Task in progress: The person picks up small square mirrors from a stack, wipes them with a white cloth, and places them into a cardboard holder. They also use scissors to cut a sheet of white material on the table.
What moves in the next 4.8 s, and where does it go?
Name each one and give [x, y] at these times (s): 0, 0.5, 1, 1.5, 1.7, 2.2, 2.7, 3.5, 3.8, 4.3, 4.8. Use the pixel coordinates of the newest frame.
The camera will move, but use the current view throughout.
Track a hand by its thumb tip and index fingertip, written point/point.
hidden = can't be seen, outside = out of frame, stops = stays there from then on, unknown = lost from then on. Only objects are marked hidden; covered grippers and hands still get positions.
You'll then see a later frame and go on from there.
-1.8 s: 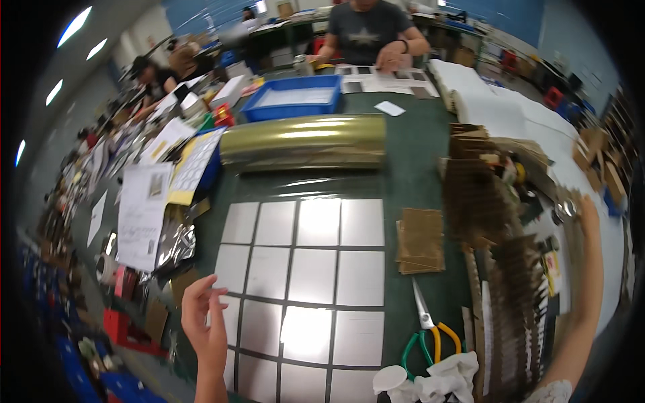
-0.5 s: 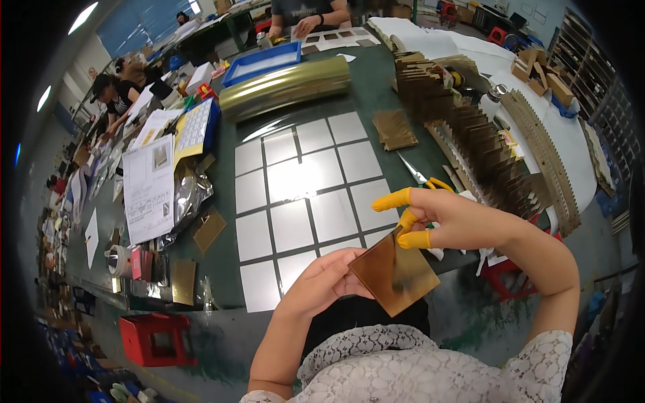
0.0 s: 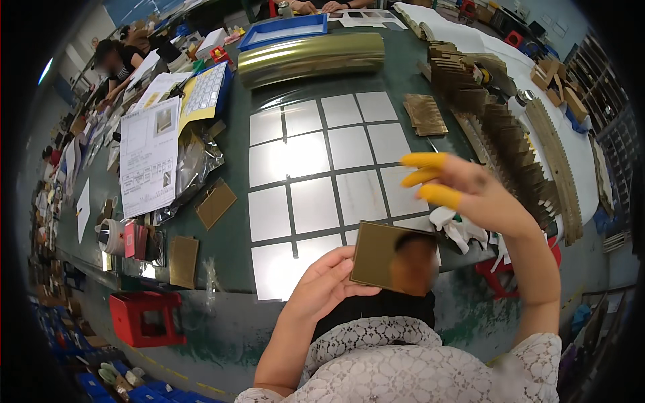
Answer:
gold square mirror plate: [395, 259] [377, 240] [373, 245] [367, 242] [364, 241] [366, 239] [365, 238] [363, 241] [366, 242] [379, 250] hidden
left hand: [346, 261]/[368, 251] [336, 257]/[349, 240] [334, 266]/[345, 247] [328, 260]/[340, 243] [325, 259]/[338, 244] [327, 259]/[339, 243] [329, 259]/[338, 242] [327, 260]/[336, 242] [330, 262]/[342, 246] [351, 278]/[353, 257] [352, 263]/[350, 234]
right hand: [428, 193]/[411, 164] [429, 238]/[418, 220] [425, 244]/[415, 225] [416, 241]/[404, 221] [415, 241]/[403, 221] [416, 242]/[404, 222] [415, 244]/[405, 223] [413, 248]/[403, 225] [408, 250]/[411, 212] [371, 271]/[395, 201] [471, 98]/[503, 63]

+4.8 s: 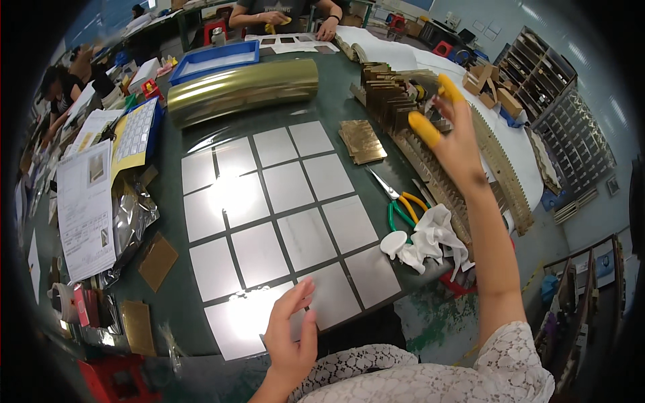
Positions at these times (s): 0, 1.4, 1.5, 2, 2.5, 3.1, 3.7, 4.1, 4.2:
left hand: [310, 312]/[302, 284] [364, 335]/[376, 306] [362, 345]/[371, 322] [357, 341]/[366, 324] [390, 344]/[367, 339] [363, 342]/[364, 349] [398, 366]/[388, 350] [382, 365]/[367, 362] [343, 355]/[336, 350]
right hand: [410, 122]/[442, 81] [376, 376]/[339, 348] [379, 385]/[334, 360] [418, 351]/[357, 329] [444, 369]/[365, 332] [403, 352]/[364, 301] [386, 364]/[338, 331] [384, 359]/[343, 338] [385, 332]/[358, 316]

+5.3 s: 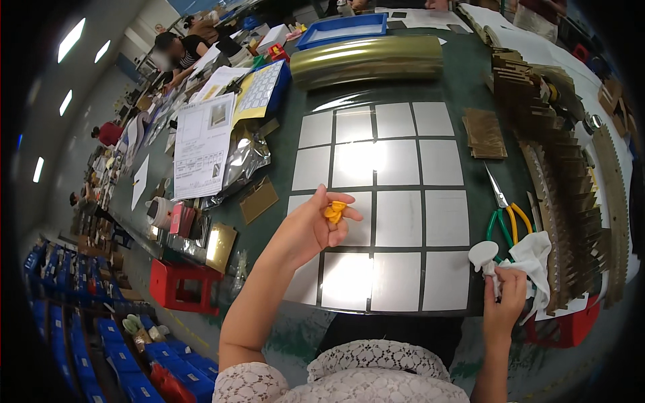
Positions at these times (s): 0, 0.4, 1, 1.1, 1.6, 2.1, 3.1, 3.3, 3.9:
white glove: [524, 260] [528, 262] [529, 258] [532, 259] [460, 295] [394, 291] [219, 149] stops
white glove: [540, 272] [540, 272] [540, 272] [540, 272] [540, 272] [540, 272] [536, 253] [530, 267] hidden
bunch of yellow finger cots: [335, 212] [320, 224] [315, 235] [322, 236] [408, 293] hidden hidden hidden hidden
left hand: [320, 184]/[352, 200] [313, 214]/[328, 213] [310, 222]/[320, 224] [315, 224]/[326, 226] [427, 302]/[434, 290] [350, 281]/[360, 269] [262, 189]/[269, 199] [291, 205]/[296, 212] [317, 214]/[319, 207]
right hand: [489, 281]/[498, 270] [532, 290]/[541, 281] [526, 282]/[534, 275] [528, 283]/[535, 278] [465, 304]/[468, 294] [428, 307]/[430, 295] [526, 279]/[539, 261] [519, 273]/[527, 272] unknown

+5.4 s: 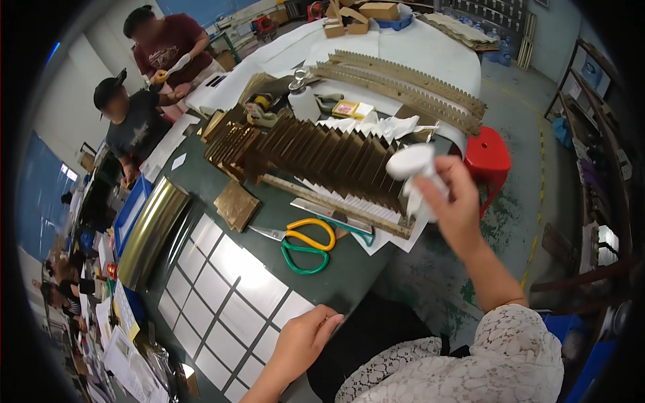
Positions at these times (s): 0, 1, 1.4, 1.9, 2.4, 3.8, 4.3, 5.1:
small white wiping cloth: [417, 176] [386, 123] [413, 133] [413, 133] [413, 133] hidden hidden hidden
green and yellow scissors: [282, 236] [282, 236] [282, 236] [285, 235] [308, 231] [309, 237] stops
green utility knife: [338, 219] [338, 219] [338, 219] [338, 219] [338, 219] [331, 214] [343, 220] [319, 247]
bunch of yellow finger cots: hidden [279, 350] [293, 335] [310, 315] [269, 236] [262, 210] stops
left hand: [340, 322]/[333, 321] [297, 345]/[295, 341] [315, 319]/[324, 330] [325, 310]/[326, 310] [276, 238]/[270, 234] [333, 383]/[338, 369] outside/[295, 397] [231, 397]/[232, 389]
right hand: [417, 183]/[423, 169] [392, 127]/[397, 123] [426, 113]/[422, 106] [315, 253]/[302, 234] [333, 258]/[324, 235] [347, 230]/[340, 211] [356, 228]/[341, 207] [335, 262]/[313, 236]

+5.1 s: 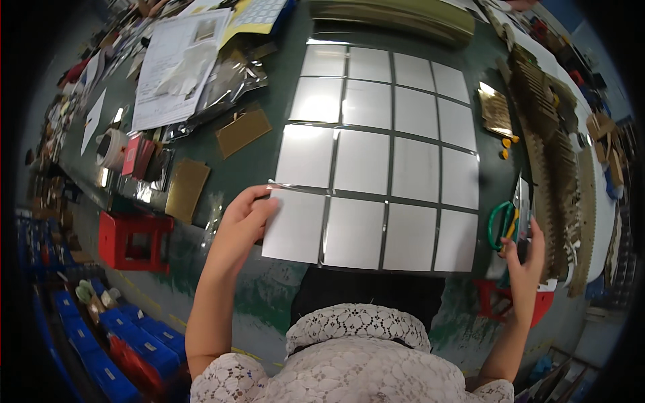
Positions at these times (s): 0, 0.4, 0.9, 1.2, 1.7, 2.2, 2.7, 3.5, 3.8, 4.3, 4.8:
green utility knife: [522, 224] [350, 191] [306, 186] [304, 187] [295, 187] [312, 187] [345, 191] [349, 189] [348, 189] [372, 193] [401, 197]
left hand: [273, 201]/[277, 193] [285, 198]/[285, 188] [282, 203]/[280, 187] [283, 204]/[282, 186] [283, 203]/[282, 185] [282, 201]/[282, 184] [281, 203]/[280, 185] [358, 261]/[378, 262] [356, 252]/[378, 254] [356, 253]/[380, 258] [408, 268]/[420, 275]
right hand: [514, 243]/[528, 215] [385, 213]/[350, 176] [355, 199]/[309, 174] [354, 197]/[305, 173] [348, 194]/[302, 175] [361, 194]/[319, 176] [393, 200]/[353, 178] [400, 190]/[366, 178] [397, 192]/[361, 175] [421, 194]/[388, 180] [452, 201]/[424, 186]

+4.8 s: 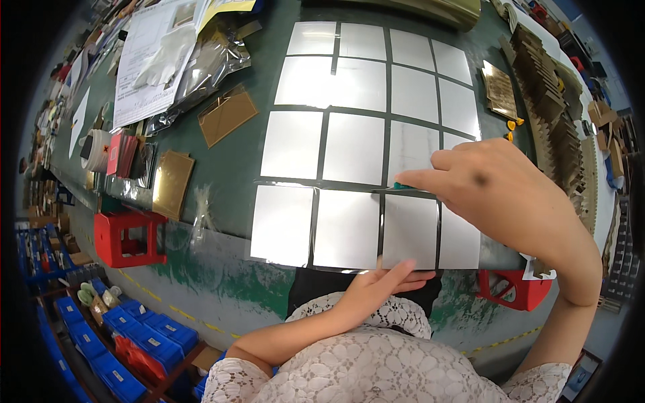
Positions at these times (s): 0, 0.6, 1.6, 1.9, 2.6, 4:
green utility knife: [401, 185] [423, 189] [487, 201] [507, 211] [481, 272] [571, 294]
film sheet of white squares: [388, 117] [385, 115] [389, 90] stops
strip of four white squares: hidden hidden [373, 234] [367, 238] [365, 231] [580, 198]
left hand: [409, 260]/[421, 265] [411, 260]/[424, 262] [407, 258]/[420, 264] [400, 264]/[413, 271] [386, 259]/[396, 271] [572, 129]/[560, 127]
right hand: [458, 190]/[426, 174] [476, 196]/[447, 179] [522, 211]/[503, 197] [541, 227]/[523, 204] [462, 275]/[465, 269] [573, 280]/[573, 285]

